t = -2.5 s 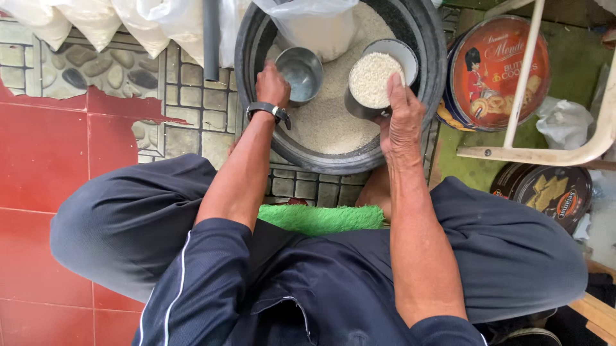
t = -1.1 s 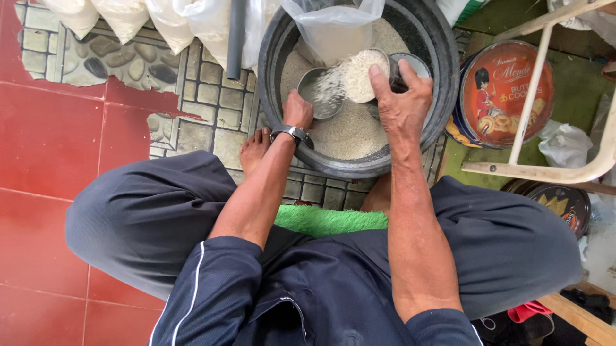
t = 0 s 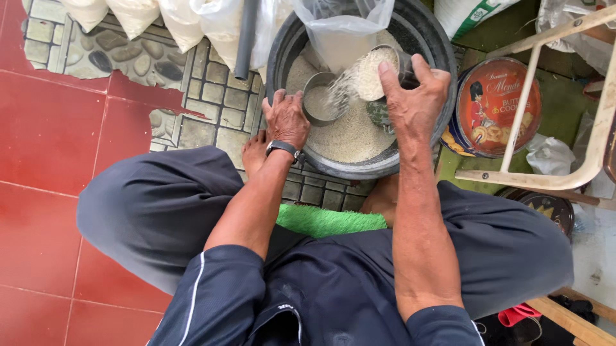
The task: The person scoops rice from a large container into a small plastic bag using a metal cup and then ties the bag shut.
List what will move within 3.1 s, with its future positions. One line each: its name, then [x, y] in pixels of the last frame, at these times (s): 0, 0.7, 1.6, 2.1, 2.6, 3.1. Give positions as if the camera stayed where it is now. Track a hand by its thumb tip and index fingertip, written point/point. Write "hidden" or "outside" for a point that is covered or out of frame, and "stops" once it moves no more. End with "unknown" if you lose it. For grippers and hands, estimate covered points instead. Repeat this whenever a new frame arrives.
small dark metal measuring cup: [382, 73] [403, 55] [403, 43] [403, 50] [401, 43] [405, 41]
right hand: [384, 67]/[407, 56] [391, 49]/[424, 34] [387, 37]/[424, 4] [387, 47]/[425, 24] [380, 39]/[422, 12] [384, 38]/[431, 1]

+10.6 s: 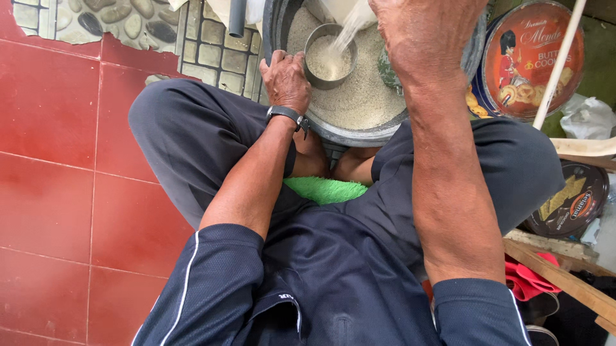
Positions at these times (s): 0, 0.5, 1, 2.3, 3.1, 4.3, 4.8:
small dark metal measuring cup: hidden hidden [402, 16] [331, 97] [315, 102] [324, 96] [324, 96]
wide steel measuring cup: [329, 56] [329, 56] [329, 56] [329, 56] [329, 56] [329, 56] [314, 38]
green and white enamel mug: [389, 69] [389, 69] [389, 69] [405, 38] [398, 51] [419, 66] [440, 45]
left hand: [300, 72]/[306, 60] [300, 74]/[306, 61] [317, 53]/[314, 36] [319, 88]/[313, 84] [355, 124]/[347, 117] [312, 54]/[298, 57] [294, 52]/[297, 58]

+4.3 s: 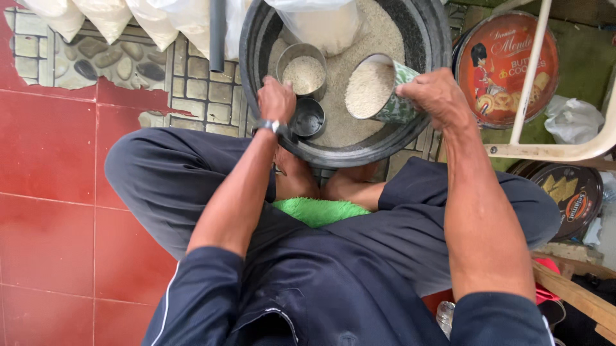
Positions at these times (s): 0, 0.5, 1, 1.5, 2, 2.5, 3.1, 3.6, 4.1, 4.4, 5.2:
small dark metal measuring cup: [305, 118] [305, 118] [310, 118] [337, 105] stops
wide steel measuring cup: [302, 71] [291, 66] stops
green and white enamel mug: [383, 89] [394, 73] [404, 61] [412, 59] [409, 70] [405, 82] [412, 78] [405, 79] [405, 74] [400, 72] [421, 74]
left hand: [291, 80]/[278, 84] [275, 79]/[278, 85] [292, 112]/[282, 109] [324, 107]/[324, 111] [322, 112]/[324, 117] [320, 118]/[332, 104] [314, 108]/[319, 97] [299, 126]/[300, 132] [300, 123]/[301, 122] stops
right hand: [399, 94]/[416, 104] [411, 83]/[425, 98] [425, 64]/[432, 86] [430, 70]/[444, 94] [419, 79]/[440, 102] [407, 88]/[437, 104] [413, 83]/[440, 102] [409, 85]/[433, 100] [408, 80]/[433, 101] [401, 79]/[429, 98] [417, 84]/[443, 101]

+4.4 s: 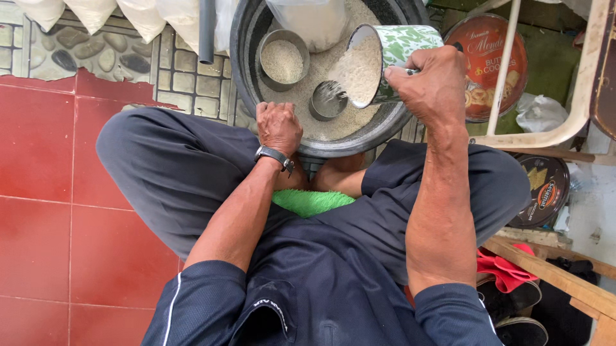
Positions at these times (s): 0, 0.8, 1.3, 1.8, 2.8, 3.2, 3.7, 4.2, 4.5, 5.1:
green and white enamel mug: [391, 62] [410, 63] [399, 61] [407, 60] [407, 59] [394, 59] [408, 55] [410, 56] [400, 57] [401, 52]
right hand: [392, 69]/[418, 85] [406, 74]/[431, 88] [392, 70]/[418, 87] [398, 71]/[420, 88] [389, 72]/[407, 84] [376, 73]/[401, 86] [385, 72]/[406, 81] [385, 69]/[411, 88] [376, 75]/[399, 84] [377, 76]/[402, 85]

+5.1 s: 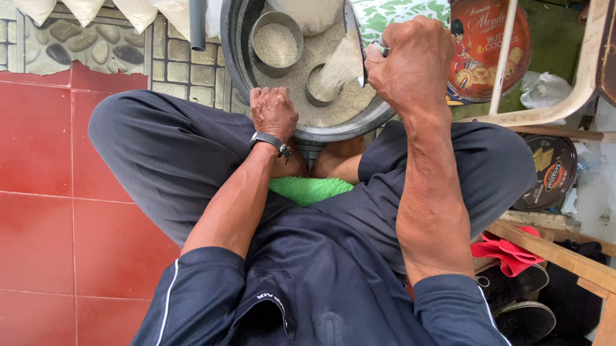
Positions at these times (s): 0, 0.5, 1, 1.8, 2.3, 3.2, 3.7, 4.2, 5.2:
green and white enamel mug: [395, 25] [404, 28] [380, 29] [393, 31] [389, 27] [391, 24] [369, 34] stops
grey plastic pipe: [197, 24] [197, 24] [197, 24] [197, 24] [197, 24] [197, 24] [197, 24] [197, 3] outside
left hand: [284, 100]/[287, 102] [285, 100]/[287, 103] [285, 100]/[287, 103] [285, 100]/[287, 102] [285, 99]/[286, 102] [284, 101]/[286, 104] [289, 102]/[290, 95] [201, 61]/[191, 42] [193, 46]/[182, 38]
right hand: [370, 53]/[396, 60] [380, 55]/[401, 62] [357, 56]/[381, 62] [368, 53]/[392, 66] [365, 52]/[387, 61] [370, 47]/[390, 60] [387, 32]/[396, 45] [382, 47]/[382, 60] [387, 60]/[393, 60]

